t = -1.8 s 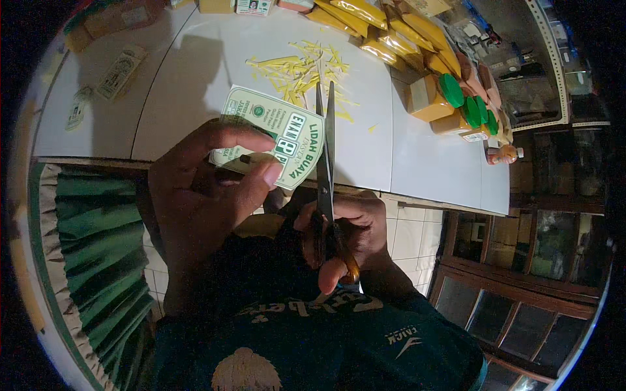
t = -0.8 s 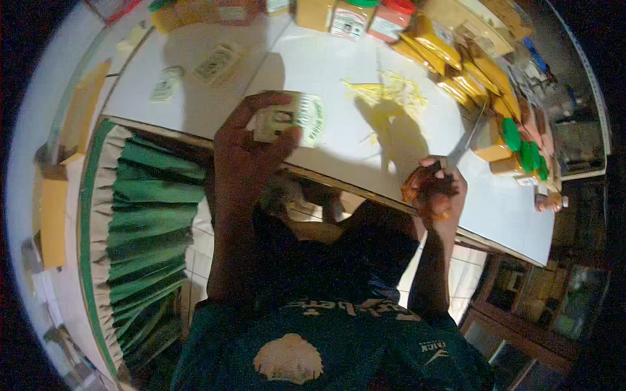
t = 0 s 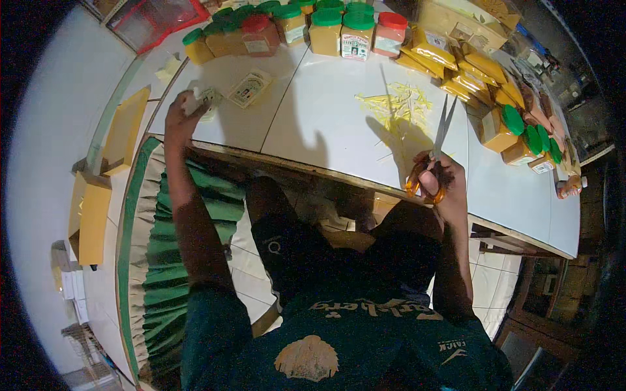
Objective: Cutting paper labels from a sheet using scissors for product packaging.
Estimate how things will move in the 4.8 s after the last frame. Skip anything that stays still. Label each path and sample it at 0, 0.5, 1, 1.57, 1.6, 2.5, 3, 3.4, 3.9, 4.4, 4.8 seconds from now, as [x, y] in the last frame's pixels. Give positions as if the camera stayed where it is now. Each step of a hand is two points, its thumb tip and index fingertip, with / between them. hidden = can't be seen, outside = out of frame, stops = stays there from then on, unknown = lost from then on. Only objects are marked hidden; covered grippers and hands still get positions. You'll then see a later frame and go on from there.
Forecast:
scissors with amber handles: [435, 156] [439, 157] [434, 156] [438, 157] [435, 156] [431, 202] [425, 198] [426, 196] [419, 200] stops
trimmed green paper label: [202, 102] [219, 96] [209, 101] [195, 96] [196, 91] [431, 165] [416, 156] [420, 153] [412, 154] stops
left hand: [204, 102]/[189, 92] [229, 98]/[226, 85] [213, 103]/[209, 88] [186, 86]/[185, 74] [185, 83]/[183, 70] [414, 161]/[428, 129] [398, 152]/[408, 120] [404, 149]/[417, 120] [399, 149]/[402, 120] [399, 148]/[403, 116] [398, 145]/[400, 113]
right hand: [420, 173]/[419, 164] [422, 168]/[421, 162] [416, 167]/[416, 160] [419, 180]/[415, 161] [418, 183]/[413, 161] [412, 298]/[409, 211] [406, 286]/[405, 204] [409, 275]/[409, 207] [398, 275]/[401, 210] [396, 274]/[401, 197] [397, 272]/[400, 203]

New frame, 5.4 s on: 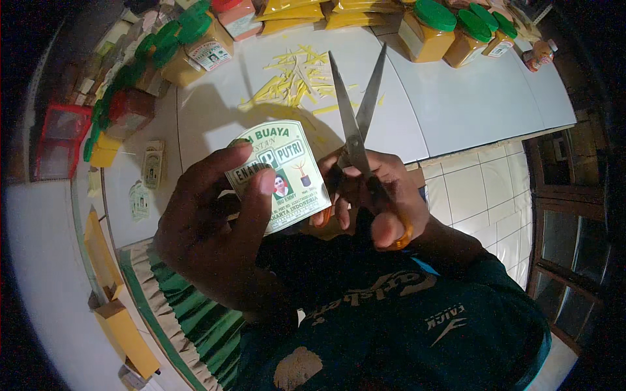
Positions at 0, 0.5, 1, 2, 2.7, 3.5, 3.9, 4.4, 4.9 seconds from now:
scissors with amber handles: [356, 150] [367, 148] [383, 141] [387, 135] [384, 140] [383, 146] [385, 151] [379, 188] [354, 210]
trimmed green paper label: [277, 177] [252, 176] [131, 220] [139, 200] [139, 201] [137, 202] [136, 200] hidden hidden
left hand: [262, 175]/[234, 145] [240, 178]/[212, 148] [129, 228]/[118, 225] [145, 199]/[135, 181] [146, 195]/[137, 181] [148, 223]/[137, 183] [149, 211]/[135, 183] [158, 184]/[148, 169] [157, 182]/[143, 169]
right hand: [383, 240]/[335, 185] [357, 222]/[335, 163] [363, 204]/[367, 131] [376, 189]/[377, 133] [384, 214]/[378, 143] [386, 216]/[378, 148] [388, 220]/[382, 154] [378, 217]/[400, 201] [359, 259]/[376, 236]

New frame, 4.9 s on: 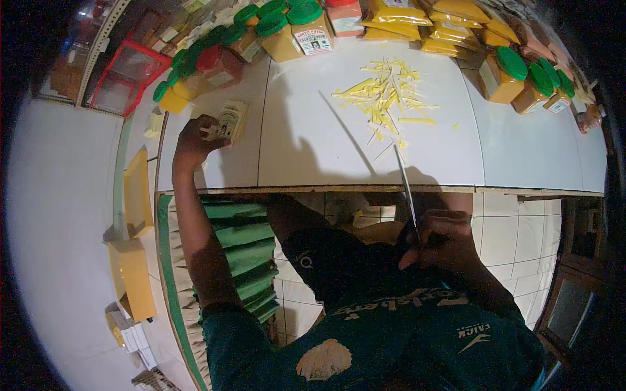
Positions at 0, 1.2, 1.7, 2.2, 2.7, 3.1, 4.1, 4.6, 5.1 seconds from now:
scissors with amber handles: [413, 215] [424, 207] [421, 204] [429, 205] [423, 208] [425, 201] [421, 199] stops
green paper label with white margins: [229, 122] [339, 121] [349, 124] [349, 121] [363, 125] [373, 129] stops
left hand: [226, 141]/[214, 125] [324, 158]/[314, 141] [339, 166]/[323, 143] [340, 161]/[324, 138] [350, 164]/[342, 141] [359, 168]/[352, 144] stops
right hand: [404, 261]/[426, 243] [412, 254]/[412, 212] [416, 259]/[409, 221] [416, 257]/[417, 210] [417, 279]/[415, 205] [413, 274]/[414, 201] [409, 273]/[407, 209] [410, 269]/[408, 208] [408, 267]/[411, 212]

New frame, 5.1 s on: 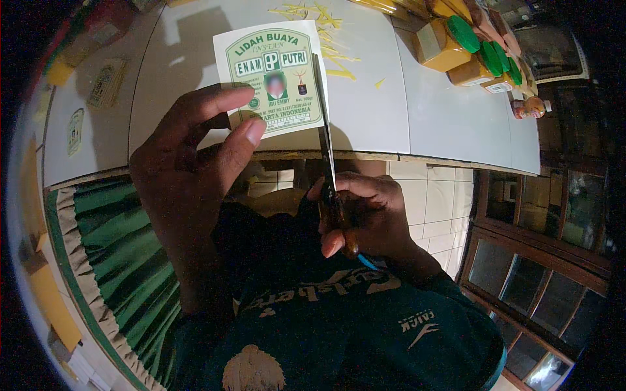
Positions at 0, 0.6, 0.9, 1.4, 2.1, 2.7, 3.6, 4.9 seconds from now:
scissors with amber handles: [328, 171] [332, 167] [330, 163] [335, 118] [337, 162] [342, 165] [340, 164] [333, 171]
green paper label with white margins: [271, 80] [279, 90] [276, 89] [256, 84] [245, 103] [256, 111] [256, 115] [251, 89]
left hand: [250, 127]/[243, 94] [261, 135]/[253, 101] [260, 133]/[252, 101] [239, 114]/[233, 93] [227, 134]/[231, 100] [237, 142]/[246, 109] [234, 140]/[245, 108] [250, 116]/[241, 88]
right hand: [322, 256]/[320, 186] [322, 248]/[324, 174] [320, 241]/[326, 173] [343, 184]/[311, 148] [343, 257]/[331, 178] [340, 251]/[336, 183] [342, 242]/[336, 189] [341, 258]/[329, 182]

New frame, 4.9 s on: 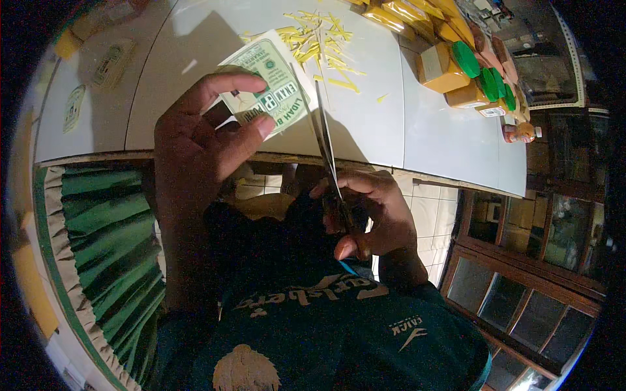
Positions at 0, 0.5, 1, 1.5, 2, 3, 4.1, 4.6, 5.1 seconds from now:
scissors with amber handles: [332, 178] [334, 177] [335, 177] [332, 176] [333, 174] [330, 176] [353, 145] [337, 176] [333, 170]
green paper label with white margins: [266, 88] [271, 102] [273, 100] [273, 99] [273, 98] [273, 99] [254, 91] [263, 89] [274, 95]
left hand: [261, 115]/[257, 85] [260, 142]/[269, 101] [263, 134]/[272, 92] [263, 137]/[273, 100] [266, 138]/[273, 97] [264, 136]/[269, 95] [249, 122]/[249, 99] [255, 126]/[247, 98] [263, 131]/[259, 102]
right hand: [334, 262]/[325, 189] [338, 267]/[328, 192] [337, 265]/[327, 192] [336, 264]/[327, 194] [333, 262]/[329, 197] [327, 254]/[328, 198] [371, 211]/[333, 160] [337, 270]/[323, 195] [320, 259]/[322, 189]

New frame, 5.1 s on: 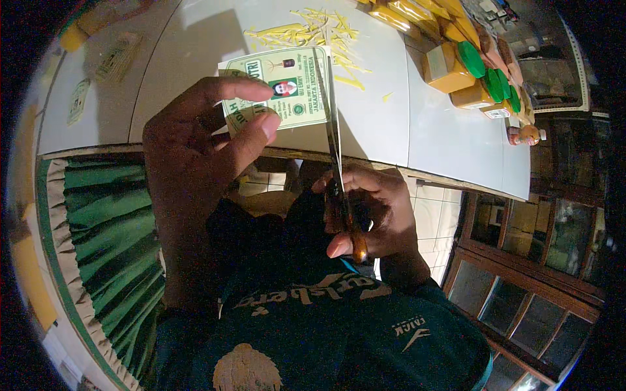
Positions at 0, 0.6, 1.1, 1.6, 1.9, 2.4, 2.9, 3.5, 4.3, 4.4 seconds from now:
scissors with amber handles: [336, 166] [339, 165] [338, 165] [339, 168] [340, 171] [339, 171] [338, 169] [335, 169] [334, 153] [336, 143]
right hand: [322, 256]/[325, 186] [325, 256]/[327, 183] [325, 252]/[328, 185] [332, 259]/[329, 189] [332, 261]/[328, 188] [329, 258]/[328, 189] [321, 255]/[327, 188] [320, 255]/[324, 193] [321, 232]/[328, 180] [325, 212]/[329, 166]

